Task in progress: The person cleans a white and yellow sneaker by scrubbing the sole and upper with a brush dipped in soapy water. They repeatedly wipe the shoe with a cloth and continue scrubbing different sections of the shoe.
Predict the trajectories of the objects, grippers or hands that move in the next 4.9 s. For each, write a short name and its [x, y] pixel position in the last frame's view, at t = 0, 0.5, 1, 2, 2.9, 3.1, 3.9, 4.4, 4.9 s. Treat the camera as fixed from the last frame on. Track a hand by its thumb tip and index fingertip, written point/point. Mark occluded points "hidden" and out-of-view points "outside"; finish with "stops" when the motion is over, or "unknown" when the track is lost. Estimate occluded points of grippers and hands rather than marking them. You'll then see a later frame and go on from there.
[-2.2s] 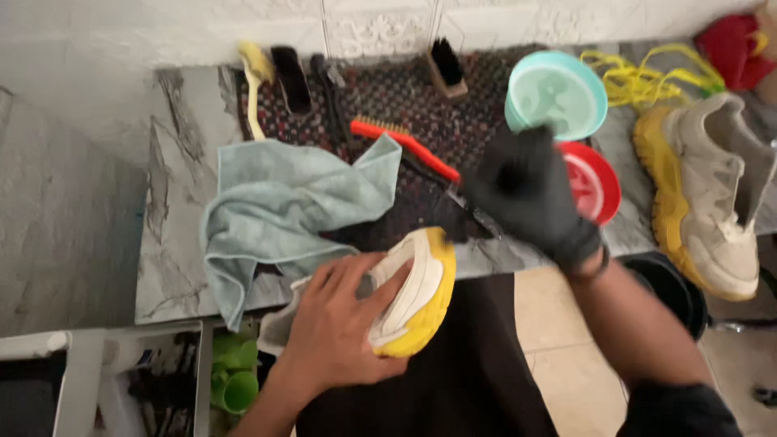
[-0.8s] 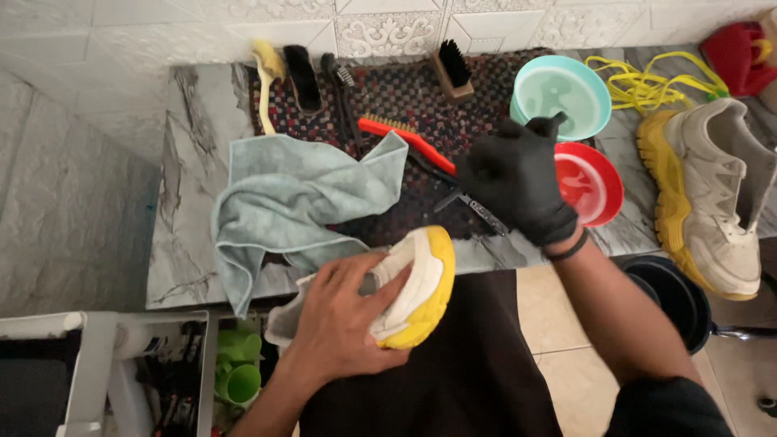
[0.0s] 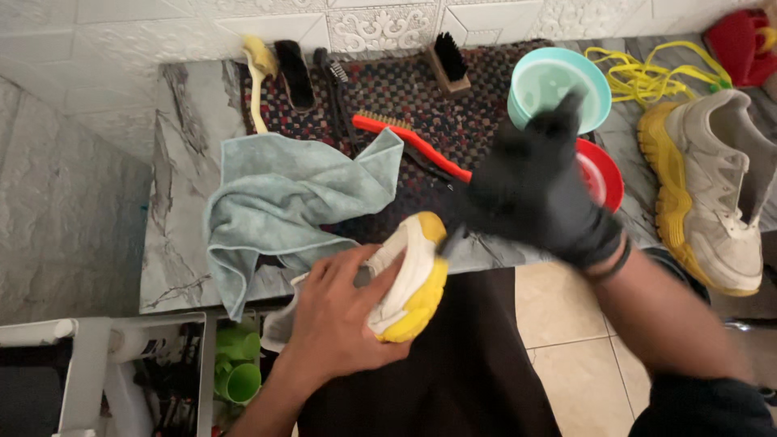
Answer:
small black scrubbing brush: [461, 228] [444, 250] [446, 256] [469, 178] [578, 111] [591, 164] [498, 226] [443, 248] [459, 186]
left hand: [411, 343]/[406, 263] [411, 341]/[405, 257] [413, 337]/[400, 248] [410, 331]/[388, 236] [413, 337]/[396, 242] [411, 341]/[402, 259] [405, 356]/[407, 285] [407, 354]/[408, 281] [411, 357]/[414, 282]
right hand: [451, 191]/[500, 214] [438, 216]/[467, 226] [450, 208]/[481, 234] [483, 157]/[497, 183] [599, 137]/[589, 117] [610, 185]/[604, 166] [494, 197]/[524, 223] [448, 205]/[470, 217] [457, 162]/[477, 183]

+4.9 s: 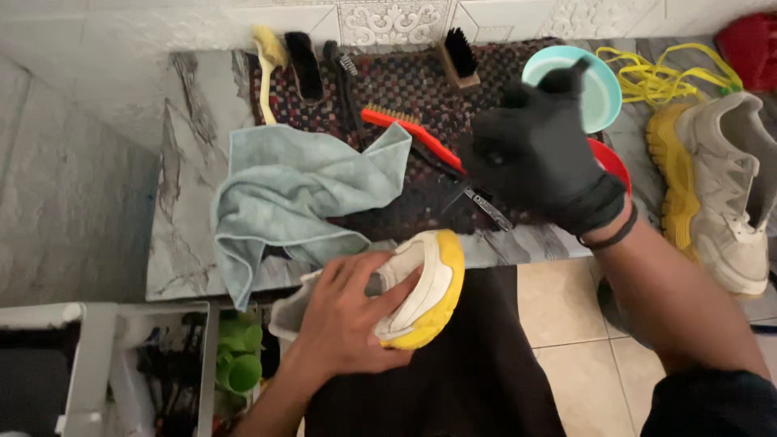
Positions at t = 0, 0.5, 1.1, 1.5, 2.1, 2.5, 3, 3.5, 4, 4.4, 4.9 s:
white and yellow sneaker: [398, 291] [397, 295] [378, 289] stops
small black scrubbing brush: [467, 187] [459, 222] [447, 212] [418, 237] [416, 235] [434, 199] [415, 235] [416, 233] [421, 218] [427, 213] [425, 181]
left hand: [417, 357]/[421, 282] [413, 352]/[411, 280] [399, 353]/[376, 278] [398, 350]/[375, 275] [397, 351]/[376, 276] [396, 352]/[377, 276] [399, 350]/[377, 272] [400, 349]/[377, 272] [402, 352]/[378, 274] [401, 351]/[377, 274] [397, 357]/[375, 286]
right hand: [466, 163]/[485, 185] [463, 186]/[493, 211] [450, 169]/[471, 206] [442, 181]/[462, 213] [432, 179]/[455, 210] [426, 155]/[461, 187] [413, 208]/[427, 213] [403, 176]/[422, 222] [410, 178]/[442, 206] [424, 166]/[458, 200] [426, 163]/[451, 186]

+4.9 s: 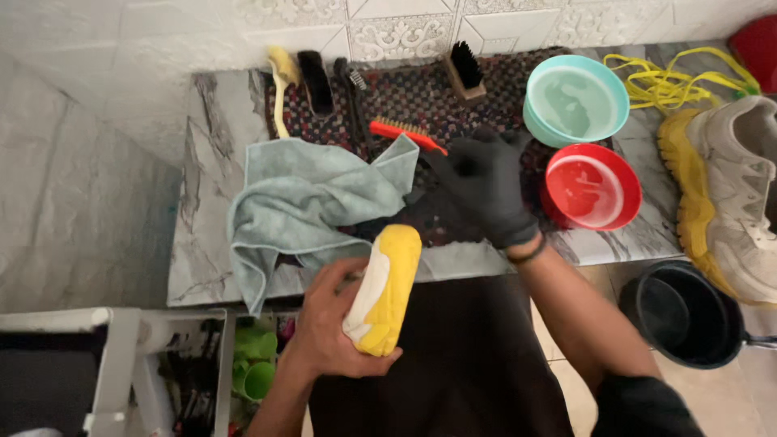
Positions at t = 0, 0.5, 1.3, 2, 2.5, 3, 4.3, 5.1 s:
white and yellow sneaker: [380, 293] [361, 330] [350, 222] [317, 222] [325, 219] [343, 212] [352, 211] [345, 220]
small black scrubbing brush: [427, 191] [506, 193] [616, 140] [588, 181] [604, 179] [473, 254] [495, 243] [518, 230]
left hand: [399, 361]/[378, 292] [391, 408]/[353, 343] [403, 337]/[432, 273] [399, 313]/[406, 233] [417, 307]/[427, 238] [440, 297]/[453, 235] [447, 282]/[462, 222] [445, 293]/[461, 231]
right hand: [428, 173]/[452, 195] [522, 183]/[530, 198] [638, 171]/[631, 147] [609, 200]/[603, 184] [623, 204]/[616, 189] [480, 206]/[508, 229] [493, 221]/[516, 232] [523, 193]/[549, 229]

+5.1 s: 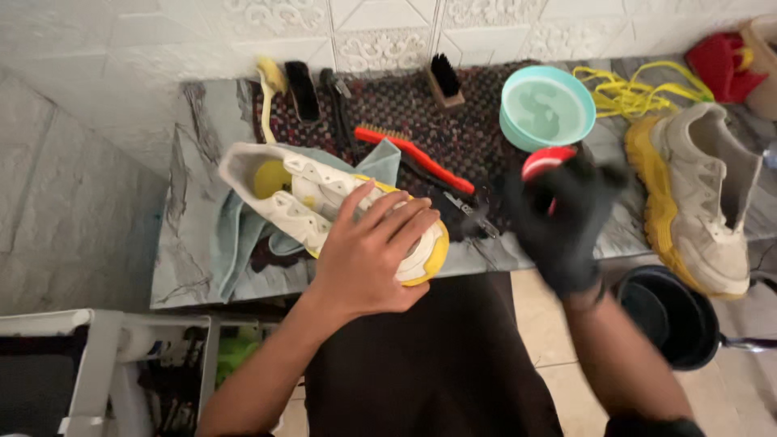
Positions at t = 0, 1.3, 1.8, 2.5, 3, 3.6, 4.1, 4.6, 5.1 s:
white and yellow sneaker: [330, 206] [302, 209] [312, 210] [312, 206] [312, 207] [311, 199] stops
small black scrubbing brush: [495, 216] [570, 179] [452, 229] [424, 283] [426, 276] [452, 223] [477, 200] [455, 234] [441, 247]
left hand: [427, 278]/[441, 216] [407, 281]/[404, 228] [413, 286]/[404, 222] [410, 266]/[414, 211] [410, 270]/[411, 210] [417, 265]/[412, 201] [418, 260]/[419, 201] [411, 253]/[419, 195] [436, 263]/[422, 198]
right hand: [500, 181]/[524, 214] [591, 205]/[584, 189] [461, 190]/[486, 217] [448, 231]/[467, 247] [448, 219]/[475, 250] [477, 203]/[490, 212] [502, 181]/[517, 211] [473, 205]/[496, 243] [470, 213]/[482, 235]

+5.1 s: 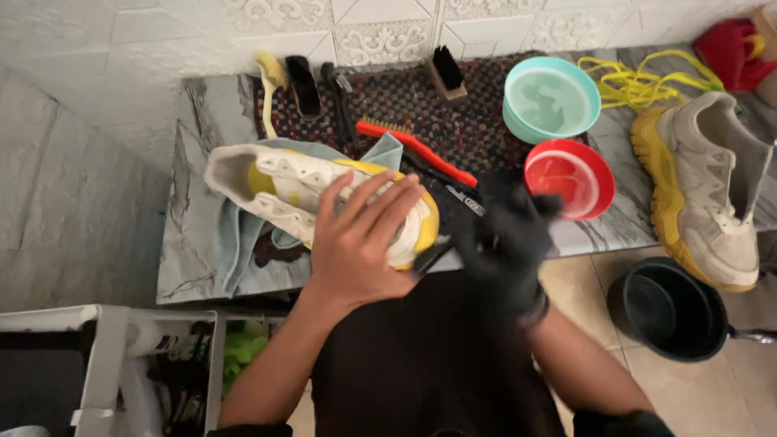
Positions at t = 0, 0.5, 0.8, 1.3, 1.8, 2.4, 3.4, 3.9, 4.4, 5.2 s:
white and yellow sneaker: [318, 200] [301, 210] [306, 211] [334, 201] [343, 197] [345, 204] [345, 196] stops
small black scrubbing brush: [444, 248] [570, 107] [564, 117] [576, 183] [583, 177] [472, 235] [497, 210] [570, 198] [575, 202] [558, 184]
left hand: [439, 264]/[424, 199] [407, 282]/[388, 221] [390, 304]/[365, 246] [422, 305]/[383, 265] [425, 303]/[397, 258] [440, 295]/[413, 260] [433, 300]/[405, 260] [427, 300]/[401, 261] [428, 299]/[407, 260] [422, 304]/[404, 261]
right hand: [473, 213]/[485, 235] [591, 138]/[581, 120] [586, 145]/[575, 128] [597, 203]/[585, 185] [610, 207]/[596, 180] [479, 201]/[507, 223] [510, 188]/[527, 203] [586, 209]/[582, 201] [590, 209]/[589, 208] [587, 204]/[570, 189]

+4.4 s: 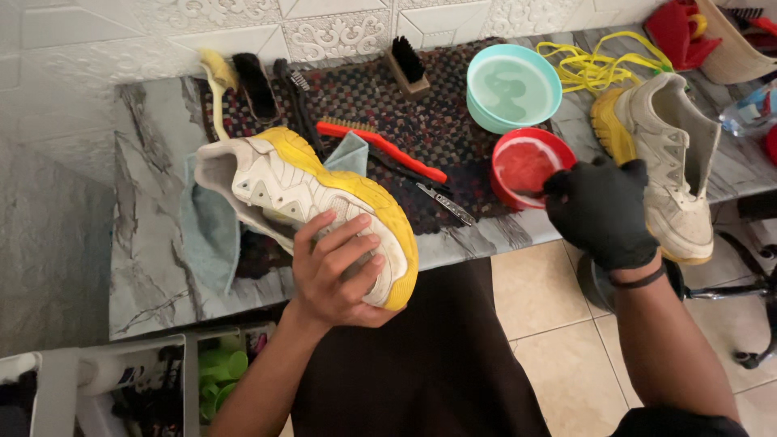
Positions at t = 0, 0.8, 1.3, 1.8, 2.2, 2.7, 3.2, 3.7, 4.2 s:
small black scrubbing brush: [544, 192] [527, 178] [423, 266] [423, 266] [437, 240] [456, 215] [440, 210] [439, 222] [426, 259]
left hand: [405, 311]/[380, 273] [399, 317]/[376, 275] [400, 309]/[374, 277] [402, 315]/[385, 272] [410, 307]/[399, 269] [417, 303]/[401, 265] [397, 316]/[382, 277] stops
right hand: [558, 198]/[558, 196] [556, 197]/[539, 183] [418, 221]/[446, 239] [419, 218]/[455, 234] [451, 182]/[480, 209] [463, 180]/[493, 195] [456, 176]/[479, 201] [431, 185]/[466, 213] [430, 184]/[468, 215]

